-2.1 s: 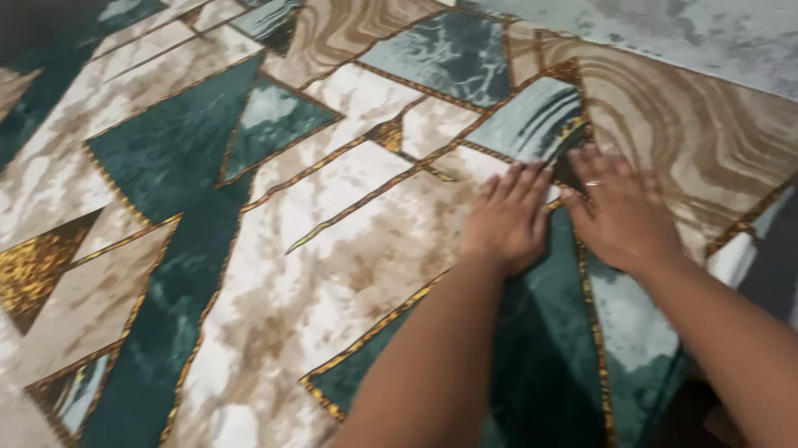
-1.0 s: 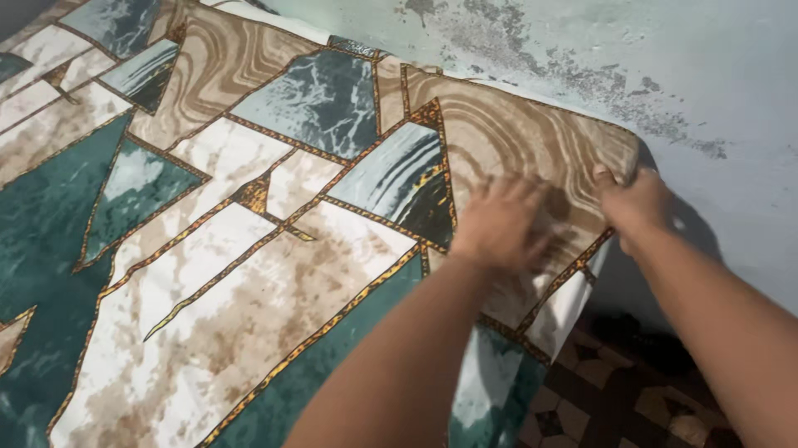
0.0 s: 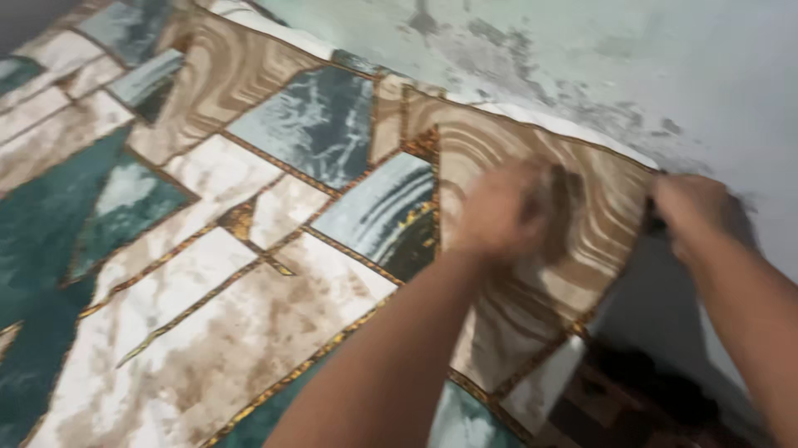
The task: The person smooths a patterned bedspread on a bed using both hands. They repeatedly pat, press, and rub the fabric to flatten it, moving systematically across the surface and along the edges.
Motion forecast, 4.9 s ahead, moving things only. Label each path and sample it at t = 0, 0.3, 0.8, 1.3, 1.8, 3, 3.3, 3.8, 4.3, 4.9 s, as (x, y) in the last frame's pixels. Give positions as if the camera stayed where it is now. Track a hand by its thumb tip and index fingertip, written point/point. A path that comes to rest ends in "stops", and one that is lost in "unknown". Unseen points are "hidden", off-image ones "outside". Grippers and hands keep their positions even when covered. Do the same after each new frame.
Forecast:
green, beige and white patterned bedspread: (268, 236) (261, 242) (161, 254) (92, 258) (107, 191) (68, 173) (73, 167) (80, 174) (95, 178) (92, 162)
left hand: (538, 213)/(543, 165) (328, 180)/(300, 156) (313, 202)/(285, 180) (260, 169)/(233, 148) (116, 173)/(78, 166) (102, 180)/(65, 172) (101, 178)/(62, 172) (99, 176)/(61, 170) (102, 177)/(65, 165) (111, 132)/(60, 149)
right hand: (658, 188)/(661, 194) (508, 170)/(527, 142) (378, 174)/(376, 168) (254, 114)/(251, 85) (129, 139)/(113, 118) (75, 173)/(75, 166) (165, 81)/(193, 55) (215, 64)/(260, 22) (258, 60)/(303, 46) (240, 42)/(258, 37)

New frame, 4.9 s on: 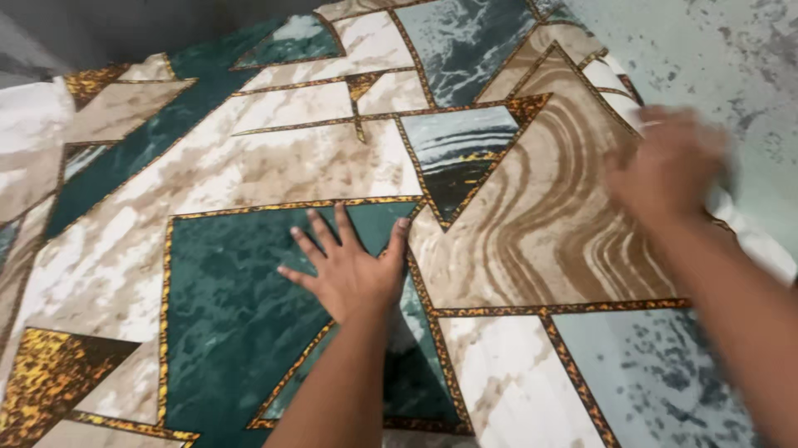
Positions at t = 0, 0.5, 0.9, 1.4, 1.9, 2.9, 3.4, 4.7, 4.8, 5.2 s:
green, beige and white patterned bedspread: (355, 230) (353, 234) (348, 232) (341, 251) (361, 263) (415, 279) (423, 280) (430, 332) (428, 332) (425, 324)
left hand: (404, 225)/(335, 205) (391, 228)/(337, 210) (389, 227)/(335, 209) (396, 224)/(332, 206) (398, 227)/(337, 210) (621, 303)/(553, 251) (625, 303)/(556, 250) (716, 431)/(673, 352) stops
right hand: (611, 156)/(642, 162) (517, 220)/(546, 229) (637, 199)/(715, 202) (470, 304)/(473, 261) (598, 265)/(652, 210) (678, 263)/(758, 251) (713, 307)/outside (723, 404)/(740, 340) (765, 411)/outside (776, 394)/outside

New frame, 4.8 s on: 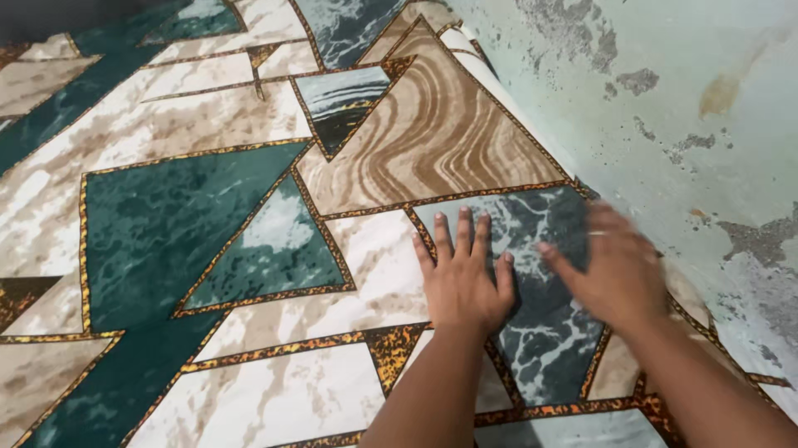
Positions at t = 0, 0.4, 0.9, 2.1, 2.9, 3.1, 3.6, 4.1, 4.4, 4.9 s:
green, beige and white patterned bedspread: (312, 230) (314, 230) (316, 239) (324, 263) (180, 349) (136, 364) (77, 397) outside outside outside
left hand: (506, 258)/(480, 216) (506, 259)/(480, 216) (507, 259)/(481, 215) (491, 259)/(473, 223) (208, 386)/(175, 354) (196, 405)/(162, 366) (74, 438)/(62, 401) outside outside outside
right hand: (543, 248)/(597, 211) (560, 243)/(630, 250) (556, 256)/(623, 226) (500, 308)/(508, 259) (208, 404)/(203, 361) (202, 400)/(207, 354) (204, 407)/(205, 354) (205, 406)/(207, 351) (206, 405)/(211, 349) outside

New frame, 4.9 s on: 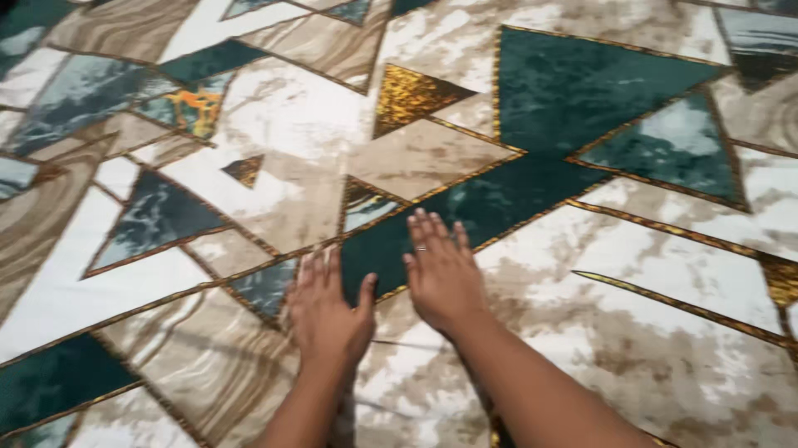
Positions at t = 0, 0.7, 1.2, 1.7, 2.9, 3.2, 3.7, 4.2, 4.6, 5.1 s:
green, beige and white patterned bedspread: (399, 205) (318, 231) (256, 251) (211, 257) (86, 299) (88, 310) (30, 301) (36, 257) (56, 243) (57, 210)
left hand: (369, 280)/(328, 247) (242, 327)/(189, 311) (174, 379)/(123, 368) (135, 399)/(78, 370) outside outside outside outside (17, 304)/(2, 265) (41, 267)/(56, 232)
right hand: (409, 259)/(416, 218) (396, 260)/(411, 215) (279, 307)/(295, 256) (278, 310)/(292, 258) (85, 413)/(82, 363) outside (1, 446)/outside outside (79, 280)/(96, 240) (94, 262)/(114, 225)

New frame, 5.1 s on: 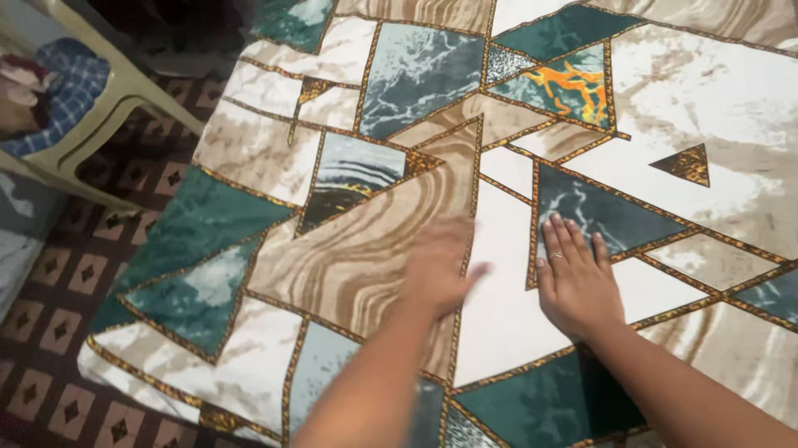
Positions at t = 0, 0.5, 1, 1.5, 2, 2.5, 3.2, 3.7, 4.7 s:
green, beige and white patterned bedspread: (480, 205) (444, 203) (419, 190) (401, 196) (360, 181) (357, 154) (310, 168) (214, 220) (205, 222)
left hand: (489, 268)/(471, 228) (407, 241)/(382, 190) (283, 249)/(245, 218) (236, 271)/(204, 243) (272, 268)/(245, 229) (171, 304)/(103, 304) (146, 305)/(101, 318) (123, 322)/(91, 310) (144, 276)/(152, 239)
right hand: (542, 264)/(551, 223) (535, 263)/(541, 221) (523, 255)/(538, 215) (308, 255)/(323, 217) (309, 256)/(322, 217) (310, 256)/(322, 215) (244, 267)/(247, 219) (91, 342)/(81, 298) (149, 304)/(158, 260)

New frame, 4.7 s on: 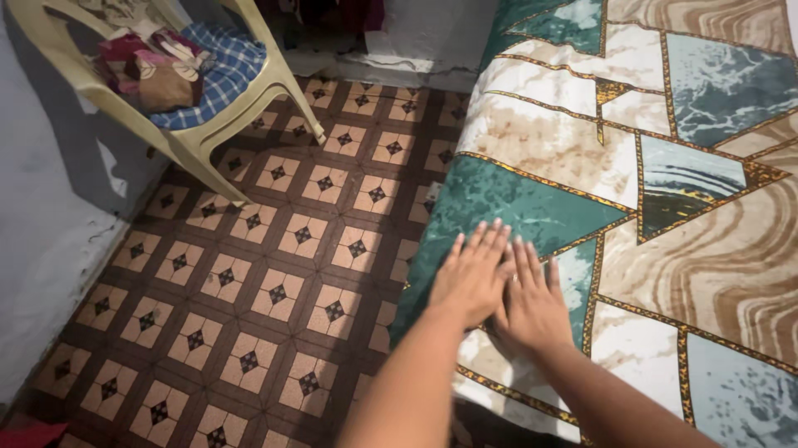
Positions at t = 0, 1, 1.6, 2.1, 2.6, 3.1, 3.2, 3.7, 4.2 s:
green, beige and white patterned bedspread: (636, 212) (704, 118) (707, 118) (689, 100) (672, 100) (702, 94) (709, 89) (725, 62) (703, 59)
left hand: (509, 265)/(502, 227) (597, 227)/(611, 197) (594, 182)/(586, 148) (550, 167)/(523, 116) (533, 199)/(515, 125) (508, 184)/(527, 145) (519, 169)/(537, 142) (546, 97)/(556, 68) (602, 133)/(630, 100)
right hand: (493, 297)/(509, 249) (570, 230)/(601, 195) (573, 227)/(604, 198) (578, 228)/(611, 197) (582, 188)/(599, 187) (543, 138)/(579, 121) (544, 136)/(584, 119) (547, 136)/(586, 120) (548, 137)/(584, 126)

